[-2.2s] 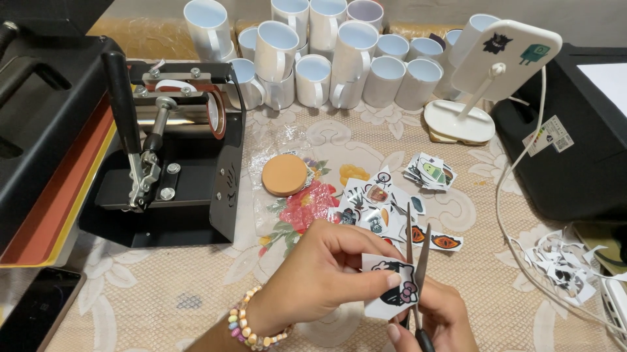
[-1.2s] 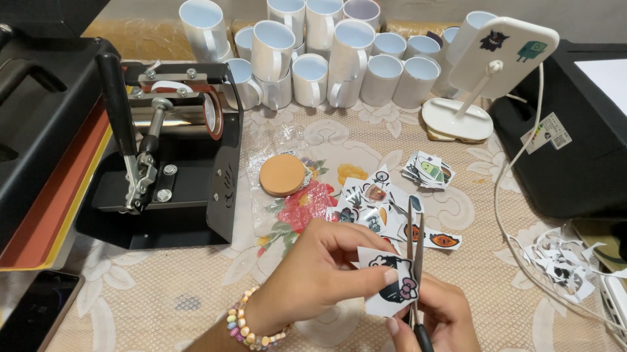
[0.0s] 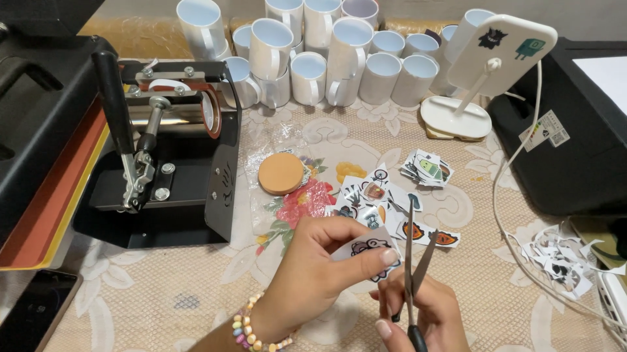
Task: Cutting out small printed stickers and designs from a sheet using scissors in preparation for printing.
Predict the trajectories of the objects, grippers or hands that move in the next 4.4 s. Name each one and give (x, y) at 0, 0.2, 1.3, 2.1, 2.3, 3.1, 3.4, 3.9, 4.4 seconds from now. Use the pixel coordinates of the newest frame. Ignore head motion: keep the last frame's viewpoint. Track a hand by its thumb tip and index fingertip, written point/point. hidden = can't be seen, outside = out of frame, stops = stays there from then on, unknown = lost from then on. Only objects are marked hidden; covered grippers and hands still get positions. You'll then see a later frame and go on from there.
black and pink cartoon character sticker: (371, 256) (377, 260) (379, 261) (386, 255) (383, 250) (393, 263) (391, 262) (389, 262) (390, 268)
left hand: (395, 258)/(386, 264) (402, 257)/(394, 280) (402, 259)/(390, 280) (402, 259)/(392, 288) (397, 257)/(382, 281) (408, 269)/(397, 286) (406, 267)/(391, 289) (404, 268)/(396, 281) (408, 273)/(415, 264)
right hand: (377, 320)/(391, 316) (377, 315)/(386, 287) (378, 313)/(399, 322) (381, 318)/(394, 311) (367, 319)/(385, 319) (385, 314)/(393, 310) (384, 316)/(389, 301) (383, 311)/(387, 309) (386, 312)/(393, 284)

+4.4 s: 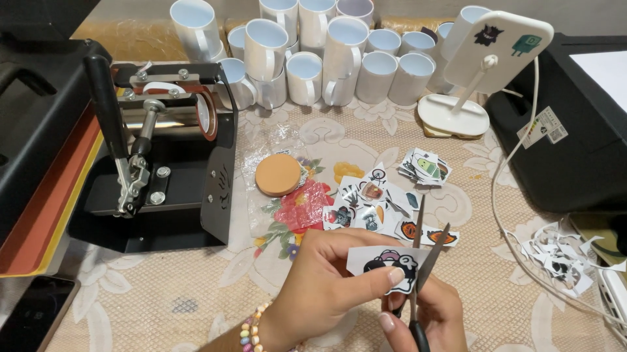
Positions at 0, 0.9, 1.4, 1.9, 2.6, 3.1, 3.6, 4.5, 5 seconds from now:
black-handled scissors: (413, 293) (411, 293) (412, 296) (412, 294) (412, 295) (416, 293) (415, 294) (414, 297) (407, 310)
black and pink cartoon character sticker: (387, 268) (381, 252) (385, 249) (385, 257) (386, 260) (389, 261) (386, 258) (384, 266) (369, 277)
left hand: (405, 272)/(412, 264) (391, 261)/(379, 270) (394, 258)/(380, 276) (402, 263)/(378, 294) (400, 268)/(381, 296) (403, 270)/(392, 290) (396, 265)/(372, 289) (397, 276)/(387, 293) (382, 287)/(339, 295)
right hand: (385, 311)/(391, 283) (380, 311)/(399, 319) (382, 315)/(400, 324) (382, 315)/(395, 319) (388, 321)/(407, 288) (387, 313)/(399, 315) (385, 312)/(393, 310) (389, 321)/(411, 285) (378, 330)/(403, 333)

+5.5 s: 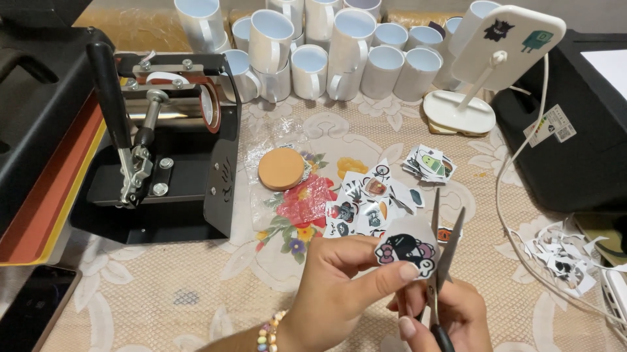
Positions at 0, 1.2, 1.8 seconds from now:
black-handled scissors: (433, 293) (420, 295) (422, 296)
left hand: (417, 270)/(408, 301) (404, 270)/(385, 291) (400, 274)/(398, 282)
right hand: (406, 320)/(430, 285) (394, 319)/(402, 272) (394, 319)/(404, 318)

